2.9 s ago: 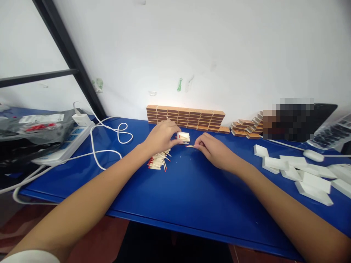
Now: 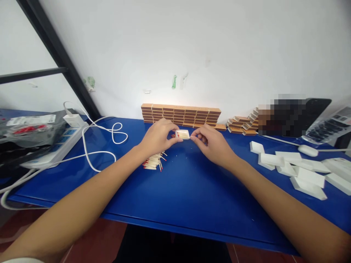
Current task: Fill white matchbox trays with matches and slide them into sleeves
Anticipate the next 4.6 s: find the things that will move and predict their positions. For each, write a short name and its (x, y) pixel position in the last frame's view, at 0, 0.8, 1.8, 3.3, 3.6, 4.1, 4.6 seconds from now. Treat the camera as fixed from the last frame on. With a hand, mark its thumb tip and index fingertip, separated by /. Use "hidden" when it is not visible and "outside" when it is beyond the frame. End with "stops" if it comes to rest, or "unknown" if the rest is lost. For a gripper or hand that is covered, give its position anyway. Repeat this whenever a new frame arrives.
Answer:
white matchbox tray with matches: (183, 134) (177, 129) (187, 142) (188, 143) (189, 145) (187, 146) (182, 138)
left hand: (182, 140)/(178, 133) (175, 133)/(172, 127) (187, 149)/(183, 139) (188, 149)/(185, 140) (188, 150)/(185, 141) (188, 153)/(185, 144) (181, 143)/(178, 136)
right hand: (193, 138)/(192, 139) (186, 144)/(185, 142) (191, 138)/(191, 140) (192, 139)/(193, 142) (193, 139)/(194, 141) (191, 147)/(190, 147) (192, 137)/(192, 139)

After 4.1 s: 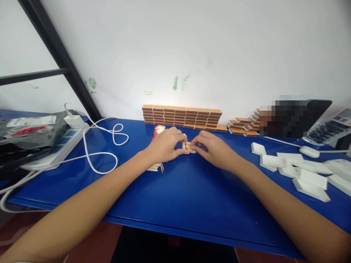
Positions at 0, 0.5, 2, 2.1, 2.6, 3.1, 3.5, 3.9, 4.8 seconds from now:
white matchbox tray with matches: (189, 147) (184, 138) (177, 132) (178, 131) (178, 133) (184, 140) (185, 139) (176, 130) (184, 140)
left hand: (190, 153)/(186, 144) (183, 143)/(179, 136) (176, 135)/(173, 130) (176, 136)/(173, 130) (177, 137)/(173, 130) (184, 146)/(179, 138) (184, 145)/(180, 137) (176, 134)/(172, 128) (183, 148)/(180, 139)
right hand: (193, 147)/(192, 148) (194, 138)/(194, 140) (185, 148)/(188, 150) (185, 149)/(186, 149) (185, 148)/(186, 150) (191, 141)/(192, 142) (192, 137)/(193, 140) (185, 146)/(185, 146) (192, 141)/(193, 143)

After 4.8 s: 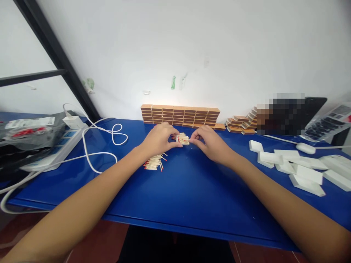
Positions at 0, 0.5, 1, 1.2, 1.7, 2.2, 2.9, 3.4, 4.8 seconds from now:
white matchbox tray with matches: (183, 139) (177, 133) (175, 130) (175, 131) (175, 134) (185, 142) (184, 138) (176, 133) (174, 128)
red-tipped wooden match: hidden hidden (181, 145) (182, 147) (180, 149) (186, 138) hidden hidden hidden
left hand: (182, 147)/(179, 138) (176, 138)/(173, 131) (174, 136)/(170, 130) (174, 138)/(170, 131) (175, 139)/(171, 132) (185, 149)/(183, 140) (182, 145)/(180, 136) (176, 137)/(172, 131) (174, 131)/(170, 127)
right hand: (190, 140)/(192, 142) (188, 138)/(185, 138) (186, 143)/(187, 146) (186, 145)/(186, 145) (184, 147)/(186, 150) (190, 139)/(191, 141) (191, 137)/(191, 139) (185, 140)/(187, 141) (184, 140)/(186, 143)

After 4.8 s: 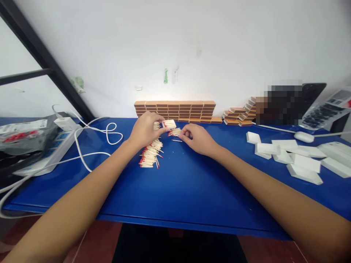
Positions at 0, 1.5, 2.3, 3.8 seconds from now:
white matchbox tray with matches: (169, 124) (182, 135) (174, 127) (173, 130)
left hand: (169, 128)/(165, 124) (180, 141)/(177, 132) (173, 133)/(169, 126) (173, 134)/(169, 129)
right hand: (180, 136)/(182, 139) (188, 132)/(190, 135) (181, 142)/(185, 144) (187, 139)/(189, 140)

